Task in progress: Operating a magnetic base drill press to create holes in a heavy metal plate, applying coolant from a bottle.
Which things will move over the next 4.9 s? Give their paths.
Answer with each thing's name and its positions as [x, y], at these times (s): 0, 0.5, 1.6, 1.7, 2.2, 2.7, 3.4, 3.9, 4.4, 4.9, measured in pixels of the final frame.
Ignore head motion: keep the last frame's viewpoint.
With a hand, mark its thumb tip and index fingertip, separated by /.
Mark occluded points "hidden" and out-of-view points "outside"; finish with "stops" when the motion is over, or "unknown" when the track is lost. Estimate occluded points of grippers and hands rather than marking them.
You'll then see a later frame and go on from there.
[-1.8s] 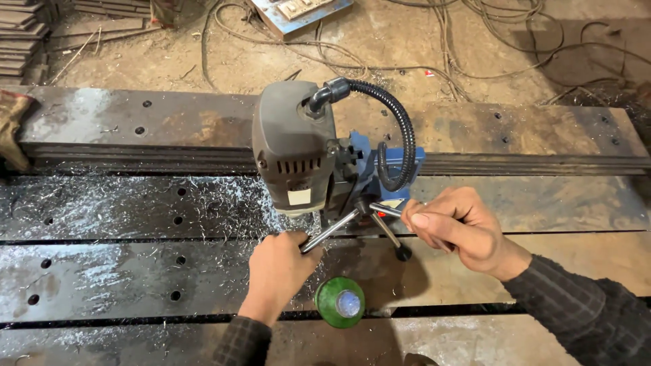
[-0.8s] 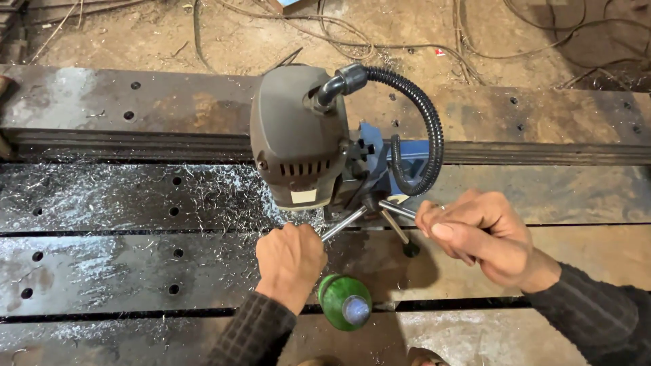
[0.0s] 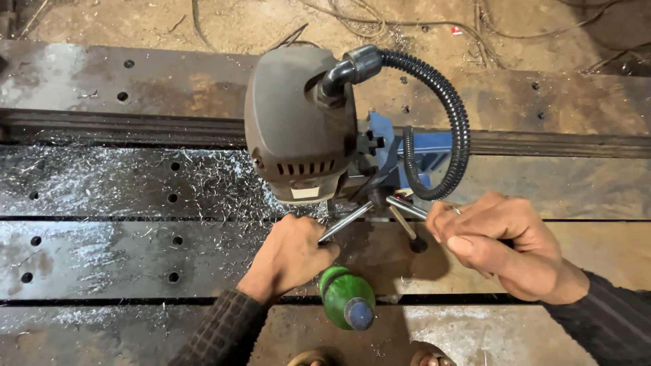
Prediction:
magnetic base drill press: [341, 150] [340, 150] [340, 152] [340, 152] [342, 151] [348, 150] [340, 155] [342, 154] [345, 160] [347, 164]
left hand: [333, 248]/[315, 249] [336, 245]/[319, 246] [326, 253]/[310, 259] [326, 252]/[308, 259] [324, 257]/[310, 265] [328, 243]/[316, 243] [333, 254]/[316, 253] [334, 252]/[318, 251] [333, 258]/[318, 255] [326, 270]/[320, 269]
right hand: [460, 242]/[494, 270] [459, 236]/[488, 271] [455, 244]/[494, 272] [455, 244]/[491, 271] [496, 212]/[503, 267] [433, 203]/[430, 225] [392, 213]/[414, 239] [395, 215]/[414, 239] [399, 221]/[413, 240] [412, 230]/[418, 244]

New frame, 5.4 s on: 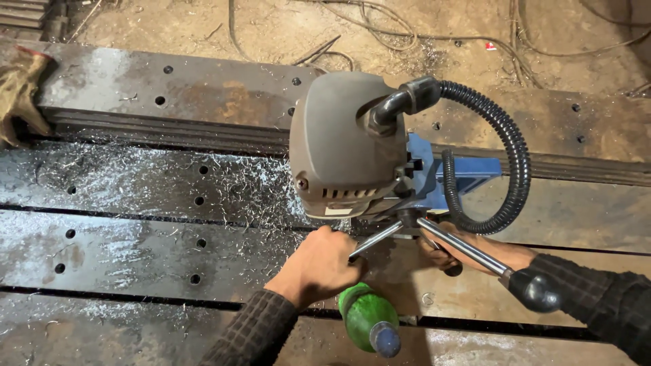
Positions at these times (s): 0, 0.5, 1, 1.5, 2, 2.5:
magnetic base drill press: [378, 168] [374, 168] [372, 144] [368, 143] [363, 141] [369, 137]
left hand: [356, 267]/[343, 264] [364, 261]/[352, 262] [365, 241]/[343, 251] [367, 253]/[344, 252] [362, 249]/[341, 247] [400, 240]/[394, 226]
right hand: [437, 245]/[434, 259] [436, 235]/[437, 247] [435, 249]/[444, 234] [441, 268]/[411, 230] [429, 244]/[412, 220] [461, 336]/[434, 306]

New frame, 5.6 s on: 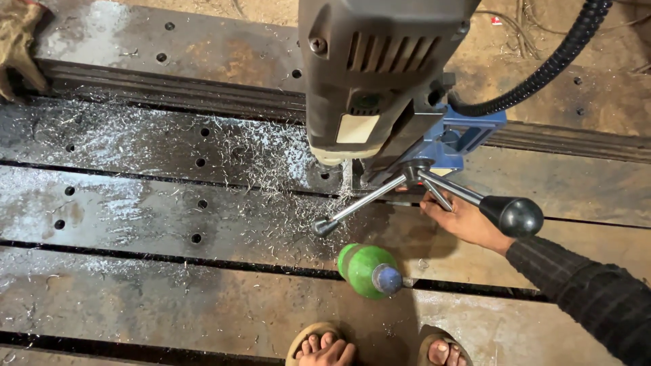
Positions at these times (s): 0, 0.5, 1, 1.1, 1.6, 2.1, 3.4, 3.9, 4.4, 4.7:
right hand: [424, 206]/[428, 209] [425, 207]/[427, 209] [428, 205]/[429, 207] [428, 204]/[429, 207] [426, 205]/[430, 209] [426, 207]/[431, 212] [431, 204]/[432, 202] [408, 202]/[405, 207] [407, 203]/[410, 216] [408, 203]/[410, 217]

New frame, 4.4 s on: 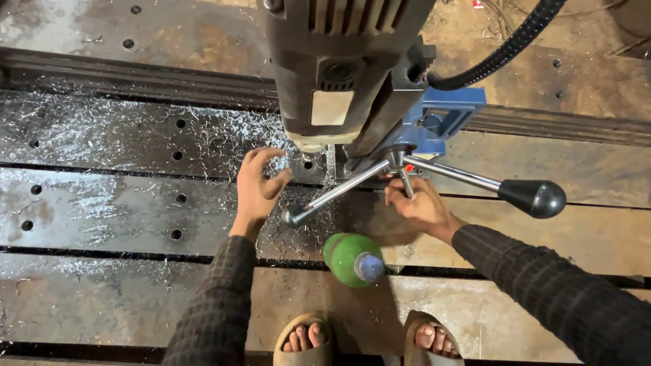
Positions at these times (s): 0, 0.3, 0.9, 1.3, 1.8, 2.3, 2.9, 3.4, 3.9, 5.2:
magnetic base drill press: [372, 88] [372, 88] [372, 88] [372, 88] [375, 91] [365, 99] [368, 94] [366, 92] [367, 91] [391, 106]
left hand: [287, 173]/[282, 155] [321, 163]/[307, 140] [271, 169]/[268, 145] unknown
right hand: [389, 192]/[393, 204] [389, 191]/[393, 206] [390, 191]/[393, 207] [390, 195]/[393, 210] [429, 202]/[430, 181] [448, 197]/[456, 173] [504, 147]/[491, 137] [408, 173]/[407, 137] [409, 176]/[407, 150] [453, 156]/[454, 147]

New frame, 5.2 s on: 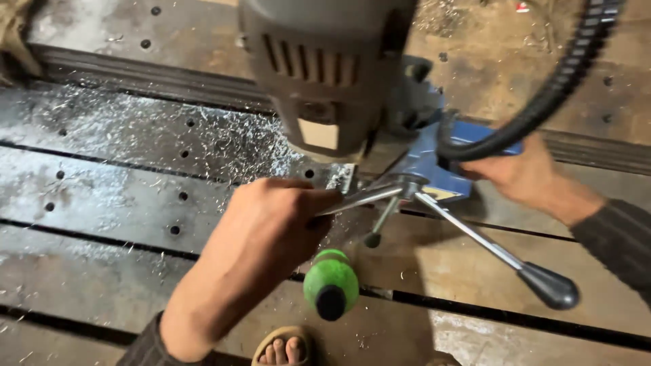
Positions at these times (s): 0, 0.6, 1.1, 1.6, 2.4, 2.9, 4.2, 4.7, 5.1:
magnetic base drill press: [371, 112] [493, 116] [536, 121] [552, 108] [572, 100] [600, 121] [533, 86] [520, 74] [522, 83]
left hand: [320, 220]/[338, 204] [423, 231]/[426, 230] [414, 233]/[416, 227] [390, 247]/[402, 209] [274, 355]/[299, 310] [191, 227]/[202, 195] [426, 98]/outside [412, 101]/outside [417, 85]/[425, 43]

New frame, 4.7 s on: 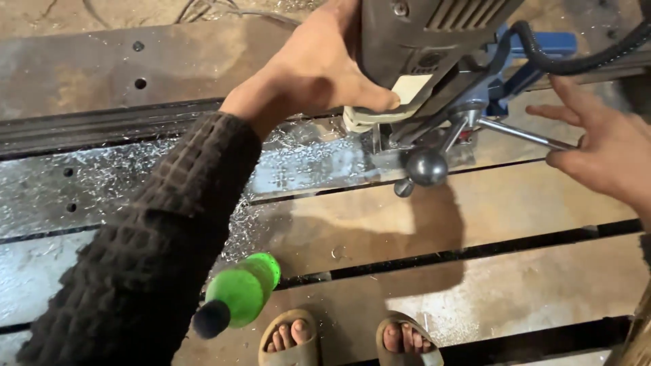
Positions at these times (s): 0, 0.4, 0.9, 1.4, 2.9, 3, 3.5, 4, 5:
magnetic base drill press: [453, 71] [457, 79] [465, 82] [462, 86] [454, 93] [454, 97] [457, 89] [456, 92] [438, 85]
left hand: [392, 105]/[393, 5] [391, 92]/[384, 55] [409, 108]/[371, 63] [408, 114]/[383, 49] [401, 115]/[377, 90] [403, 120]/[377, 77] [403, 109]/[379, 93] [404, 111]/[381, 64] [92, 308]/[101, 268]
right hand: [553, 161]/[562, 69] [543, 196]/[571, 108] [573, 155]/[573, 70] [571, 153]/[569, 70] [544, 176]/[558, 95] [546, 173]/[554, 95] [551, 180]/[563, 97] [547, 169]/[552, 84] [472, 150]/[491, 105]

